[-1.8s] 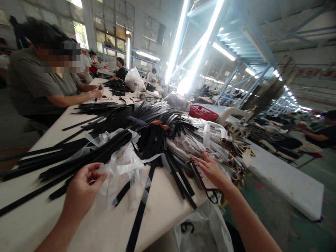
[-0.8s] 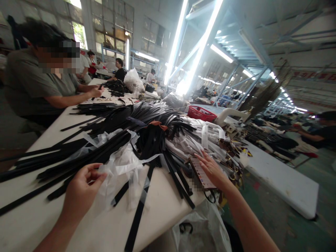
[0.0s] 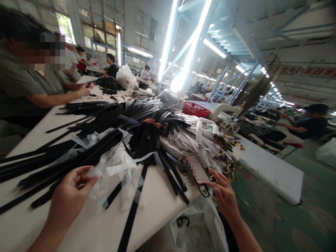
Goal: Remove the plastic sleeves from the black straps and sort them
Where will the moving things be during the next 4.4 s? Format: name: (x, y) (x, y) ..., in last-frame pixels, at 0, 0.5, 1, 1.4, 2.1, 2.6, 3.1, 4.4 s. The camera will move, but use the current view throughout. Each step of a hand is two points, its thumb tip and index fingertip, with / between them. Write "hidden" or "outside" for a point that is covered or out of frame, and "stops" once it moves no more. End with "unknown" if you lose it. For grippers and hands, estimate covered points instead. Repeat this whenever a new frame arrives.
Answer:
right hand: (213, 185)/(204, 181) (214, 170)/(204, 168) (215, 179)/(206, 175) (216, 176)/(207, 174) (210, 173)/(202, 172) (211, 168)/(204, 167) (211, 173)/(202, 170) (216, 172)/(207, 167)

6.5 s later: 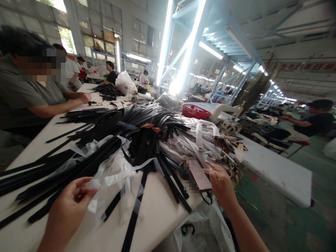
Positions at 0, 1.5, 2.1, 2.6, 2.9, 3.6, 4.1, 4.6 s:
clear plastic sleeve: (94, 184) (111, 195) (107, 194) (103, 191) stops
left hand: (98, 187)/(90, 181) (115, 200)/(111, 187) (111, 198)/(106, 187) (109, 196)/(103, 185) (108, 196)/(103, 185) (107, 195)/(101, 185) stops
right hand: (211, 171)/(202, 171) (185, 195)/(181, 195) (217, 199)/(209, 191) (213, 174)/(207, 165) (216, 183)/(209, 178) (215, 181)/(203, 175) (209, 178)/(203, 173) (206, 177)/(203, 171)

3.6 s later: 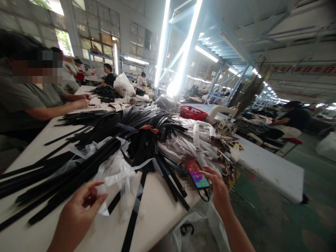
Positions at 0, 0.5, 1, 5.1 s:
right hand: (211, 178)/(200, 173) (206, 176)/(200, 171) (203, 175)/(200, 170) (143, 233)/(139, 233)

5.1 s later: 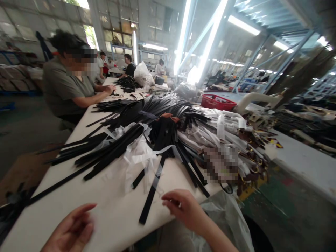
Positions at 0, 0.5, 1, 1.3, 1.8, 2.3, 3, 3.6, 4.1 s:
black strap: (155, 183) (153, 183) (174, 184) (186, 187) (186, 187) (183, 189) (184, 189) (187, 187) (186, 185)
clear plastic sleeve: hidden hidden hidden (125, 221) hidden hidden (142, 232) (143, 230) (144, 229)
right hand: (165, 203)/(161, 202) (151, 239)/(139, 214) (161, 236)/(154, 237) (155, 229)/(151, 230) (158, 214)/(158, 220) (155, 219)/(155, 228) (159, 232)/(163, 233) (158, 228)/(163, 229) (164, 217)/(170, 220)

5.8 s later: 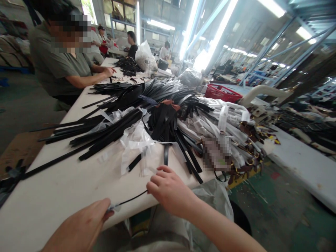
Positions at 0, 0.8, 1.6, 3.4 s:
black strap: (163, 175) (180, 177) (147, 189) hidden
clear plastic sleeve: (116, 207) (120, 201) (123, 201) hidden
left hand: (114, 210)/(113, 219) (116, 206)/(115, 212) (120, 205)/(120, 214) (133, 171)/(136, 150)
right hand: (144, 195)/(146, 195) (152, 189)/(151, 188) (147, 196)/(148, 197) (185, 181)/(181, 175)

